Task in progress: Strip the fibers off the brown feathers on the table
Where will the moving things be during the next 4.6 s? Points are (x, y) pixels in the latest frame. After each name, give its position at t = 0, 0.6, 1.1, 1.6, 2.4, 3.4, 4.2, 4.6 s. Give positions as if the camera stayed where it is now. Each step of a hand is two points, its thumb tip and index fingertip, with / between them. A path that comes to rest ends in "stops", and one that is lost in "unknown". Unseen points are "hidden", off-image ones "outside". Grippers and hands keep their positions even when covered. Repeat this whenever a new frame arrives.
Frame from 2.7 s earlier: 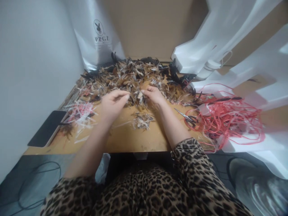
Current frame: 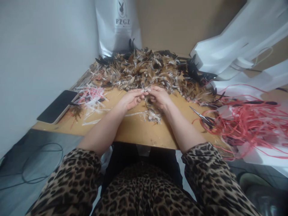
right hand: (146, 90)/(149, 91) (147, 87)/(150, 88) (148, 87)/(151, 90) (146, 89)/(150, 93) (155, 94)/(157, 94) (152, 90)/(153, 91) (146, 91)/(149, 92) (147, 91)/(150, 93)

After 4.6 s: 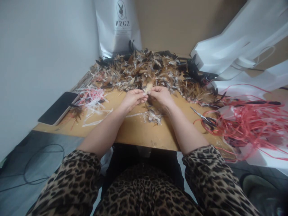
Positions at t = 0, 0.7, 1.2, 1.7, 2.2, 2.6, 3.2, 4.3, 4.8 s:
small bunch of brown feathers: (148, 89) (148, 90) (147, 89) (148, 91) (148, 90) (148, 91) (148, 90) (140, 85) (142, 86)
left hand: (147, 94)/(145, 94) (147, 93)/(147, 94) (146, 92)/(145, 93) (149, 96)/(148, 97) (149, 96)/(148, 97) (149, 97)/(147, 98) (149, 97)/(147, 97) (143, 89)/(140, 91) (143, 92)/(142, 92)
right hand: (147, 92)/(150, 94) (147, 92)/(151, 94) (149, 90)/(152, 90) (148, 89)/(151, 92) (146, 92)/(150, 94) (144, 93)/(149, 96) (145, 92)/(149, 94) (146, 99)/(149, 100) (151, 91)/(152, 91)

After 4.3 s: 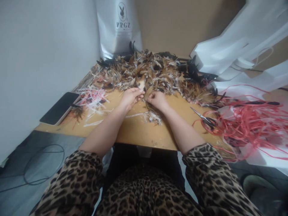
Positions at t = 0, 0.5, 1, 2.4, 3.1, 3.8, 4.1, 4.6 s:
small bunch of brown feathers: (141, 85) (143, 87) (145, 89) stops
left hand: (144, 90)/(141, 92) (144, 93)/(142, 93) (145, 95)/(145, 94) (147, 93)/(145, 94) (147, 93)/(145, 95) (147, 94)/(146, 95) (147, 96)/(146, 98) (147, 94)/(145, 95)
right hand: (147, 99)/(150, 100) (152, 91)/(153, 91) (149, 92)/(151, 93) (147, 91)/(149, 95) (148, 92)/(149, 93) (148, 93)/(149, 94) (149, 93)/(149, 95) (148, 90)/(150, 93)

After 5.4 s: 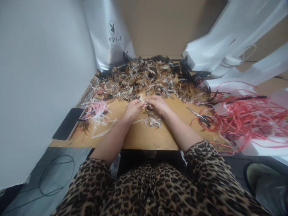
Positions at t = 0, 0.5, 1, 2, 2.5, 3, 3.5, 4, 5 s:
left hand: (145, 102)/(143, 103) (147, 104)/(146, 105) (147, 105)/(148, 105) (147, 106)/(148, 107) (146, 105)/(146, 105) (147, 104)/(147, 105) (143, 101)/(143, 102) (145, 102)/(145, 103) (146, 105)/(147, 105)
right hand: (145, 101)/(147, 101) (145, 101)/(146, 102) (145, 101)/(146, 102) (145, 101)/(146, 101) (144, 100)/(147, 98) (145, 100)/(147, 101) (143, 104)/(143, 95) (144, 104)/(144, 95) (144, 102)/(146, 103)

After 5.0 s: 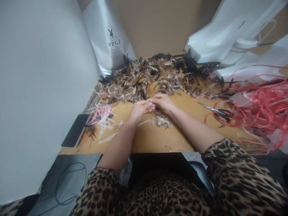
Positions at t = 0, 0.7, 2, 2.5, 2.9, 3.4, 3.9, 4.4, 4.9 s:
small bunch of brown feathers: (151, 94) (139, 92) (147, 95) (147, 95) (147, 96) (148, 96) (140, 91) (138, 90) (145, 94)
left hand: (152, 103)/(153, 104) (144, 97)/(144, 98) (149, 102)/(151, 101) (149, 101)/(150, 100) (149, 101)/(150, 101) (151, 103)/(151, 104) (145, 98)/(145, 98) (143, 98)/(143, 98) (148, 101)/(150, 100)
right hand: (149, 100)/(152, 101) (154, 97)/(154, 99) (154, 99)/(153, 99) (152, 99)/(152, 101) (151, 99)/(155, 100) (151, 101)/(154, 101) (151, 103)/(150, 103) (153, 105)/(152, 105) (150, 97)/(151, 97)

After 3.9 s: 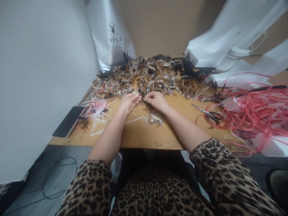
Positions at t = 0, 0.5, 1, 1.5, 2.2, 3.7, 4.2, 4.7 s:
small bunch of brown feathers: (135, 88) (134, 87) (140, 90) (141, 91) (143, 92) (143, 91) (143, 92) (138, 89)
left hand: (140, 95)/(139, 95) (138, 94)/(138, 94) (142, 98)/(144, 97) (143, 99)/(144, 98) (146, 99)/(146, 101) (145, 99)/(144, 100) (144, 97)/(144, 99) (141, 96)/(142, 97)
right hand: (145, 100)/(145, 100) (148, 102)/(147, 103) (144, 94)/(146, 94) (144, 94)/(144, 95) (144, 97)/(145, 97) (144, 97)/(147, 96) (145, 96)/(147, 97) (152, 105)/(152, 107)

